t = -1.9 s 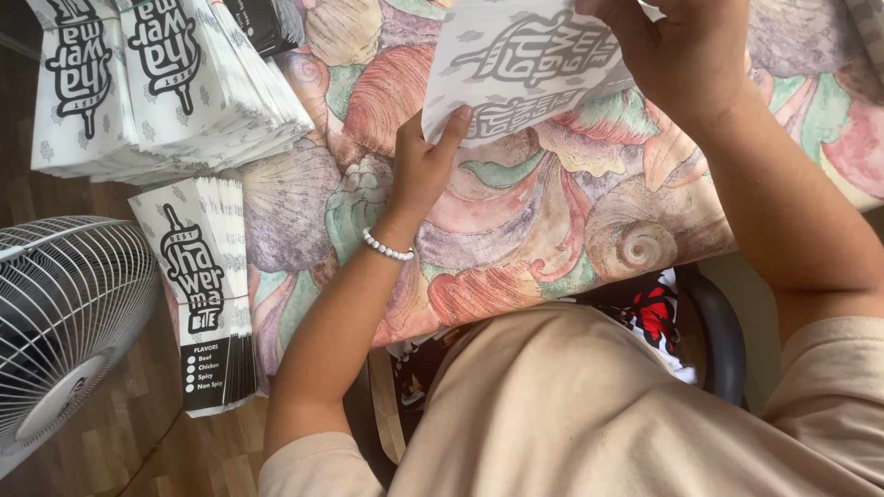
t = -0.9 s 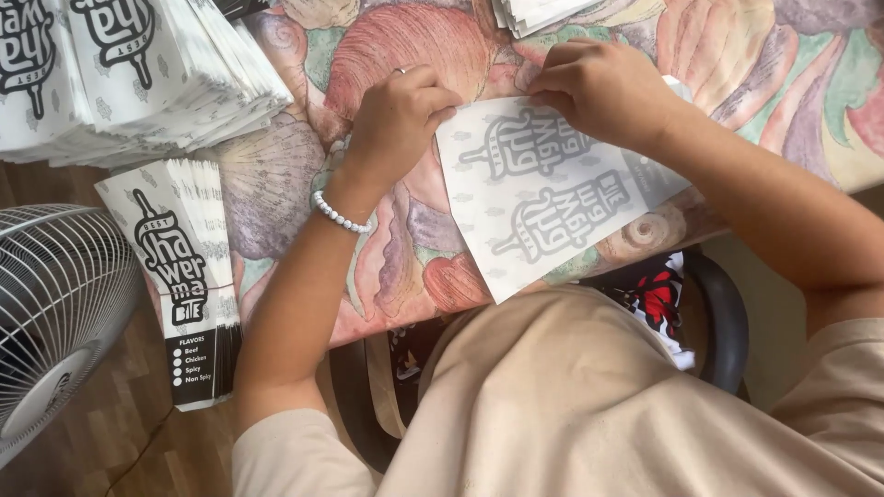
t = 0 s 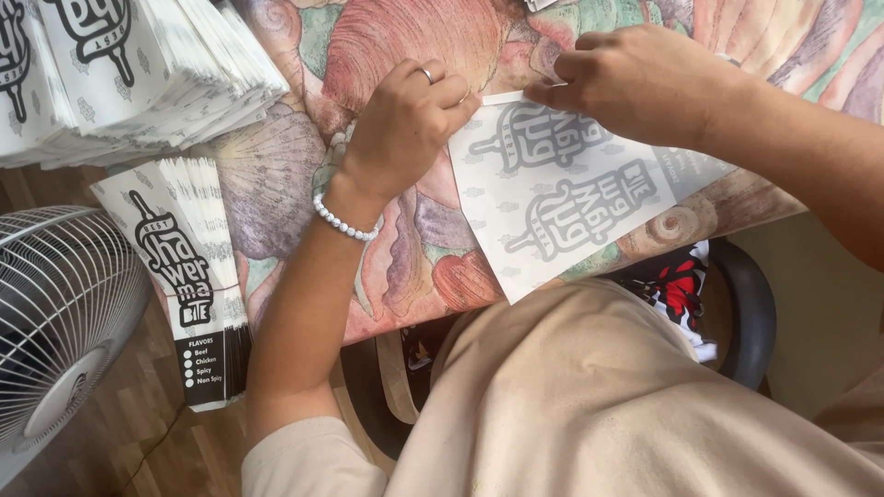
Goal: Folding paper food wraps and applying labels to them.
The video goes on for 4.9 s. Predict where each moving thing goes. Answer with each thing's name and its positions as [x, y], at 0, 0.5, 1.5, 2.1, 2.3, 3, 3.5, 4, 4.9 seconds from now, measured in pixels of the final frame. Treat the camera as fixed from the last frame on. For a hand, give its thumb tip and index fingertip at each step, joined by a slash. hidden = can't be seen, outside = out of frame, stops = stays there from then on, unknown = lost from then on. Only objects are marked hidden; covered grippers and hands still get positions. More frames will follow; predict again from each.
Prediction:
printed shawarma paper wrap: [583, 179] [587, 181] [596, 177] [597, 171] [599, 170] [592, 176] [592, 169] [676, 142] [653, 57]
left hand: [472, 98]/[468, 107] [471, 117]/[494, 79] [475, 131]/[529, 94] [488, 140]/[538, 87] [492, 140]/[536, 84] [495, 130]/[530, 85] [564, 116]/[547, 86] [617, 88]/[609, 86] [560, 122]/[568, 106]
right hand: [585, 87]/[533, 89] [575, 84]/[506, 92] [688, 75]/[604, 79] [768, 75]/[718, 88] [735, 61]/[692, 61] [572, 95]/[567, 86] [709, 70]/[684, 75] outside [682, 83]/[715, 35]

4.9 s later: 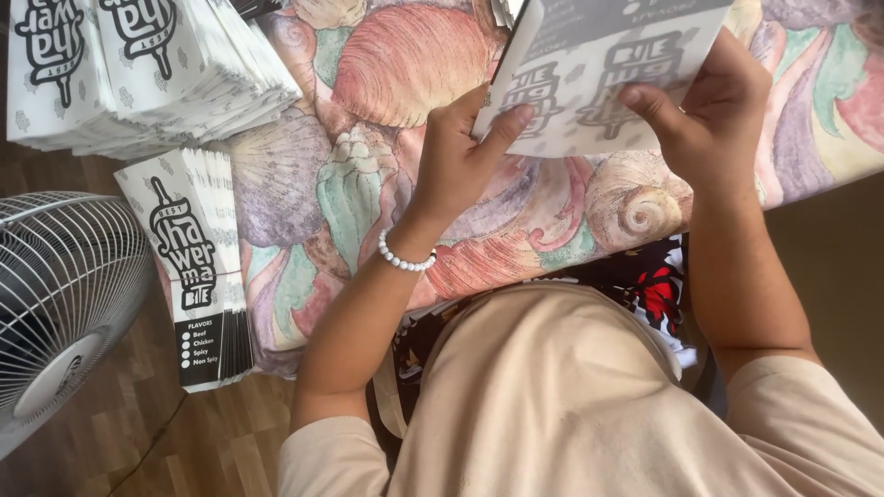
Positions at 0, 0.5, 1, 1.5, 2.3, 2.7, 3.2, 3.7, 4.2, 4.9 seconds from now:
printed shawarma paper wrap: [601, 66] [593, 101] [587, 127] [606, 127] [604, 133] [607, 133] [607, 132] [607, 135] [607, 127] [597, 133]
left hand: [527, 115]/[536, 107] [491, 118]/[476, 62] [475, 114]/[478, 106] [502, 176]/[508, 170] [500, 187]/[505, 182] [493, 187]/[502, 181] [489, 189]/[502, 187] [489, 186]/[499, 187] [480, 194]/[498, 187] [475, 197]/[547, 171]

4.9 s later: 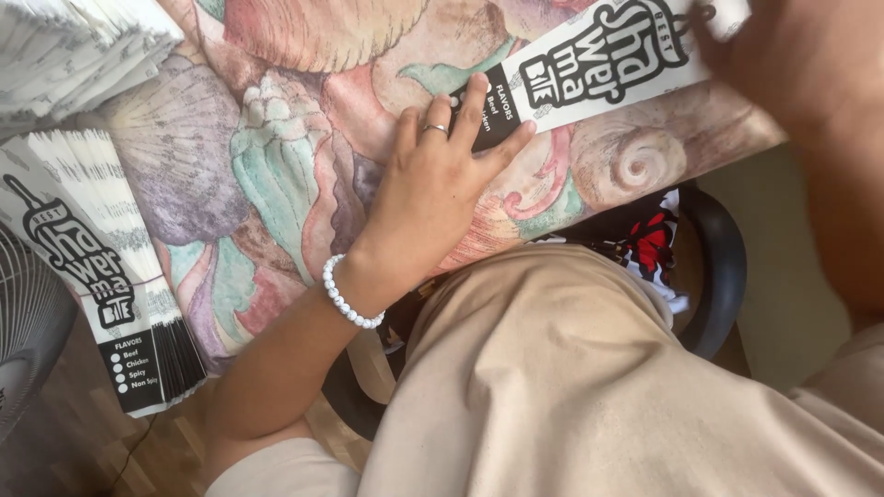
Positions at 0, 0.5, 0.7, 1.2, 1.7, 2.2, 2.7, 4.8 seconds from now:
printed shawarma paper wrap: [594, 66] [608, 63] [610, 60] [626, 48] [609, 63] [609, 60] [623, 51] hidden
left hand: [443, 162]/[531, 122] [491, 136]/[520, 116] [472, 136]/[523, 115] [487, 142]/[526, 121] [488, 160]/[560, 107] [456, 141]/[506, 105] [516, 83]/[506, 46] outside
right hand: outside/[750, 6] [669, 92]/[664, 86] [672, 89]/[664, 84] [540, 77]/[515, 57] unknown

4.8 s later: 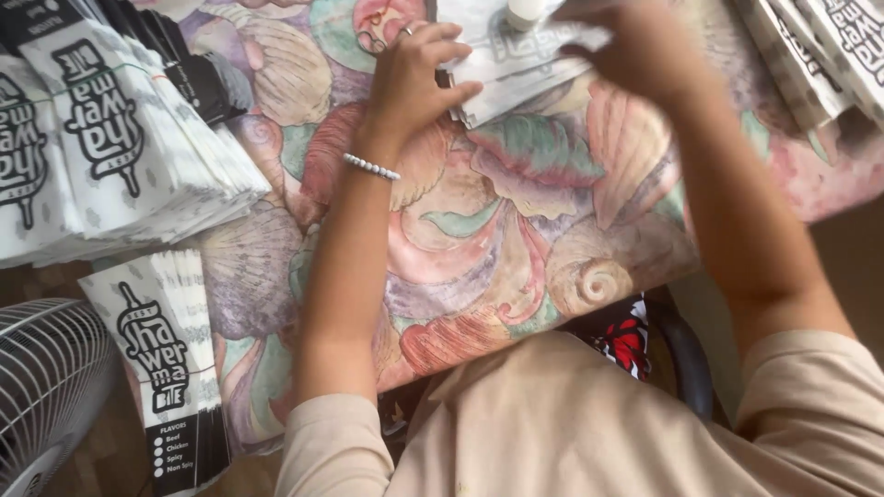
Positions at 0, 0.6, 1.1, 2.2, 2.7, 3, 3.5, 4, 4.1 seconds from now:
printed shawarma paper wrap: [532, 44] [549, 22] [549, 17] [557, 24] [536, 12] [538, 5] [529, 5] [524, 104] [528, 102]
left hand: [477, 87]/[470, 47] [455, 62]/[455, 47] [458, 54]/[458, 47] [455, 39]/[450, 27] [463, 24]/[445, 31] [461, 17]/[434, 29] outside/[445, 15] [459, 168]/[441, 171] [443, 161]/[425, 142]
right hand: [528, 66]/[509, 41] [505, 30]/[502, 26] [467, 63]/[461, 48] [478, 39]/[481, 41] unknown

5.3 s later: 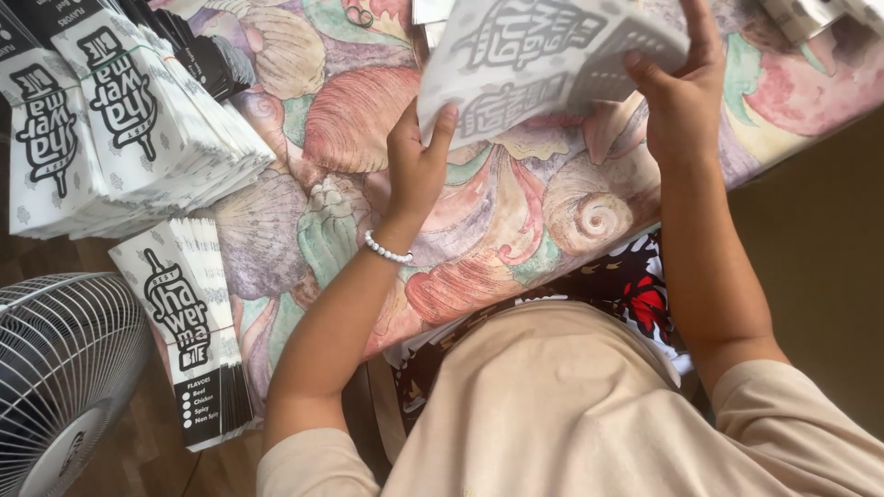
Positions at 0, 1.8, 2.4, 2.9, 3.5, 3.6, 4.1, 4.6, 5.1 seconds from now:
printed shawarma paper wrap: [546, 62] [543, 172] [535, 199] [532, 200] [528, 201] [529, 202] [532, 198] [543, 197] [543, 200]
left hand: [453, 111]/[455, 97] [447, 201]/[435, 165] [441, 144]/[445, 135] [435, 143]/[436, 137] [439, 144]/[432, 146] [435, 146]/[426, 148] [438, 160]/[453, 136] [435, 175]/[457, 139] [421, 167]/[474, 130]
right hand: [629, 59]/outside [569, 72]/[548, 85] [500, 119]/[499, 129] [514, 132]/[483, 130] [506, 142]/[464, 138] [506, 144]/[462, 139] [499, 142]/[458, 136] [580, 108]/[532, 120] [584, 119]/[533, 124]

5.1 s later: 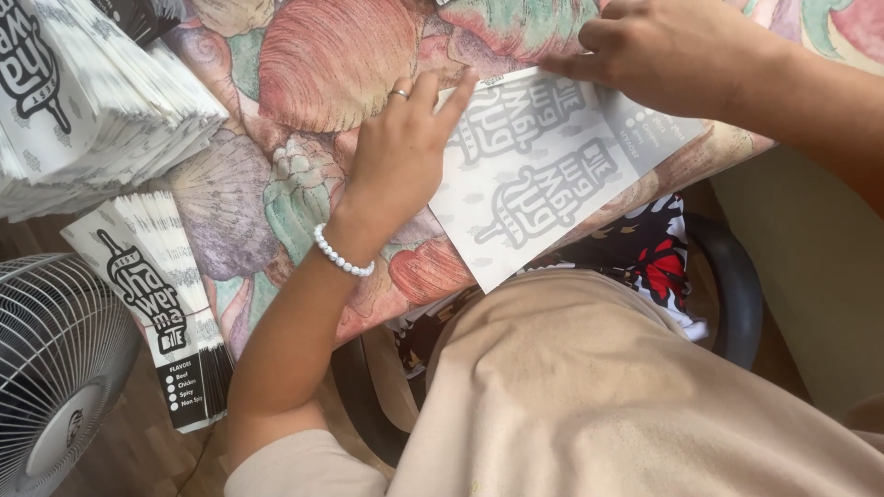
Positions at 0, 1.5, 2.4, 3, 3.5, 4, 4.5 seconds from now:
printed shawarma paper wrap: [555, 163] [549, 163] [552, 159] [654, 46] [571, 16] [590, 60] [525, 63]
left hand: [405, 124]/[470, 73] [430, 115]/[461, 83] [528, 98]/[506, 60] [555, 56]/[546, 50] [495, 126]/[477, 125] [438, 91]/[418, 37] [414, 91]/[413, 74]
right hand: [615, 53]/[548, 60] [601, 70]/[590, 69] [619, 64]/[614, 49] [791, 16]/outside [661, 1]/outside outside/[565, 1] [523, 107]/[491, 109]

